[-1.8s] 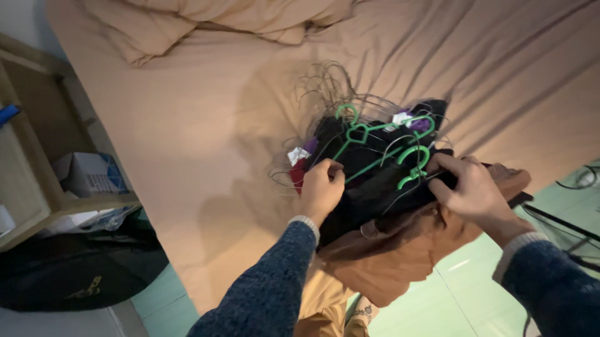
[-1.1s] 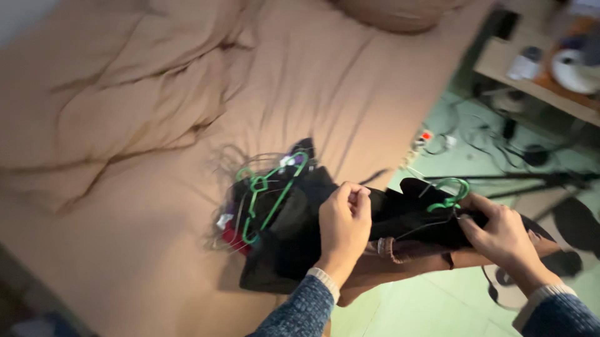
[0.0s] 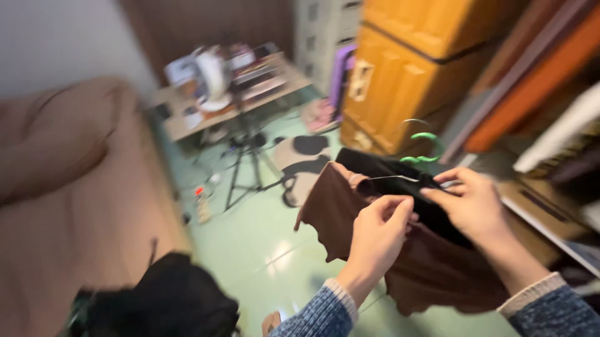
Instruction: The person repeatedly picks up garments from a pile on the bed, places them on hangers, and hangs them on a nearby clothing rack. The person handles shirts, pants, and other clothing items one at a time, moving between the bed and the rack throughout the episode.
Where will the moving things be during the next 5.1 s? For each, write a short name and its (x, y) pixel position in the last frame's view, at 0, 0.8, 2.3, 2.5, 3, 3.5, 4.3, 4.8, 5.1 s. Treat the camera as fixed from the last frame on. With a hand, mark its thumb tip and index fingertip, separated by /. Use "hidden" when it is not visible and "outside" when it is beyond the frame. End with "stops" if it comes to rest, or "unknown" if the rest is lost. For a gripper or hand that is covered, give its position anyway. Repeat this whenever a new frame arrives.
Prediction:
black shirt on green hanger: (417, 197) outside hidden hidden hidden outside outside outside outside
brown pants on wire hanger: (412, 262) (574, 296) outside outside outside outside outside outside outside
left hand: (409, 202)/(414, 203) outside outside outside outside outside outside outside outside
right hand: (428, 191)/(435, 180) outside unknown

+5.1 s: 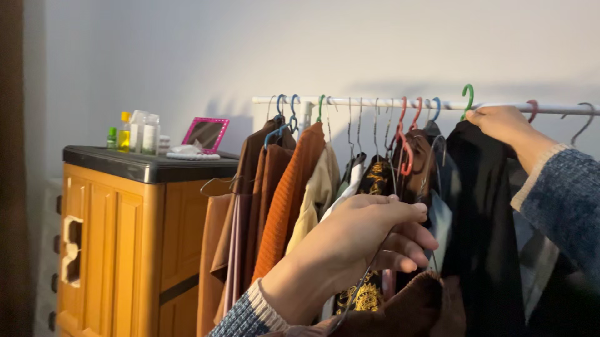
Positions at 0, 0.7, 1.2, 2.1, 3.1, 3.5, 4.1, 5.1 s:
black shirt on green hanger: (480, 225) (460, 248) (460, 248) (460, 248) (460, 248) (446, 224) (442, 221) (408, 190)
brown pants on wire hanger: (408, 314) (386, 336) outside hidden outside outside outside (447, 261)
left hand: (415, 206)/(421, 231) (387, 204)/(390, 233) (353, 221)/(357, 270) outside/(573, 334) (516, 294)/(484, 259) (482, 259)/(473, 270) (456, 246)/(468, 255) (408, 226)/(420, 230)
right hand: (467, 114)/(471, 120) (469, 116)/(494, 114) (367, 172)/(372, 240) outside/(592, 299) outside outside outside (452, 129)/(450, 134)

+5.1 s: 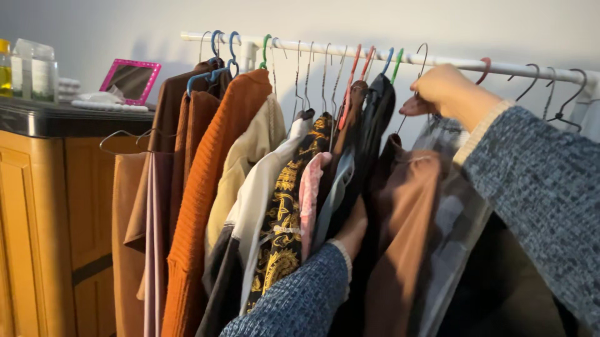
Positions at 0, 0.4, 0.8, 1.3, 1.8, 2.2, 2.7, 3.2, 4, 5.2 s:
black shirt on green hanger: (367, 154) (367, 187) (367, 187) (367, 187) (367, 187) (367, 187) (367, 187) hidden hidden hidden
brown pants on wire hanger: (403, 234) (395, 259) (401, 185) (400, 201) outside outside outside hidden hidden hidden
left hand: (361, 190)/(372, 193) (396, 174)/(417, 187) (480, 229)/(430, 161) (430, 302)/(420, 225) outside/(399, 254) outside/(351, 277) outside unknown
right hand: (415, 83)/(411, 89) (414, 96)/(408, 104) (419, 120)/(408, 121) (406, 159)/(417, 143) (387, 181)/(430, 166) (350, 216)/(410, 162) outside/(271, 264) outside unknown

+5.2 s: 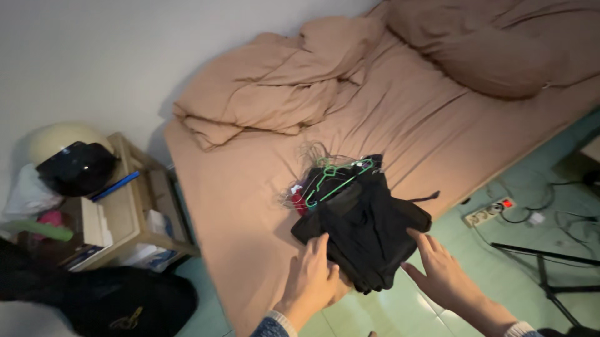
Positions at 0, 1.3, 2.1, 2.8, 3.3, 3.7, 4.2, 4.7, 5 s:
black camisole on green hanger: (364, 225) (357, 202) (341, 192) (338, 190) (417, 221) (540, 329) outside outside outside
left hand: (336, 265)/(325, 233) (324, 191)/(315, 180) (326, 166)/(330, 166) (371, 171)/(375, 178) (452, 235)/(452, 239) (546, 303)/(550, 309) outside unknown
right hand: (402, 264)/(408, 225) (354, 164)/(353, 152) (331, 167)/(328, 162) (377, 182)/(378, 176) (487, 254)/(494, 253) outside outside unknown

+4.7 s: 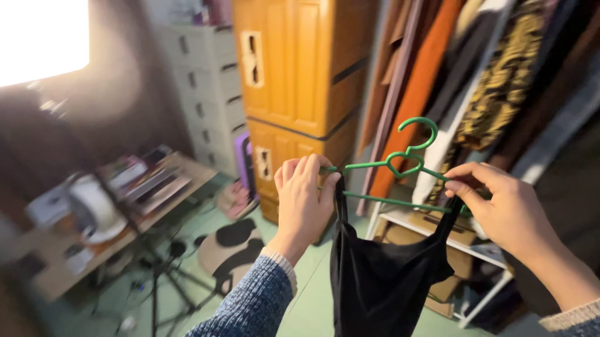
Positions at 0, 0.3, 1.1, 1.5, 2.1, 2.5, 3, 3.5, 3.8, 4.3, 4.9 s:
black shirt on green hanger: hidden hidden outside outside outside outside (594, 25) (556, 39) (554, 32) (557, 21) outside
brown pants on wire hanger: (525, 103) (525, 103) (525, 103) (525, 103) (525, 103) outside outside (584, 27) (570, 30) (553, 37) (553, 38)
black camisole on green hanger: (386, 276) (417, 273) outside outside outside outside outside outside outside outside outside
left hand: (338, 176)/(329, 165) (397, 155)/(393, 144) outside outside outside outside outside outside outside outside outside
right hand: (450, 184)/(448, 174) (516, 203)/(524, 196) outside outside outside outside outside outside outside outside outside

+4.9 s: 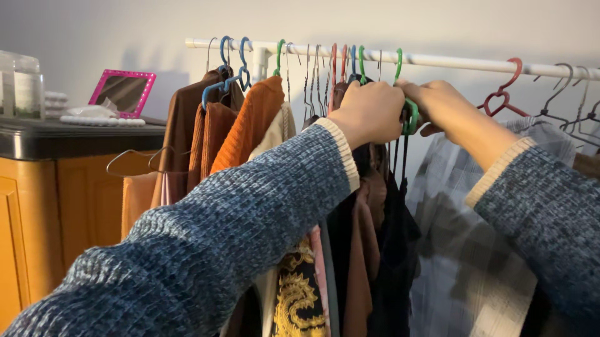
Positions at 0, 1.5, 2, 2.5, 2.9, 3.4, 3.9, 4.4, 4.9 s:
black camisole on green hanger: (396, 243) outside outside outside hidden hidden hidden hidden hidden
left hand: (390, 122)/(387, 115) (417, 253)/(419, 197) outside/(425, 301) outside unknown
right hand: (400, 81)/(401, 109) (424, 253)/(444, 217) outside/(451, 285) outside unknown

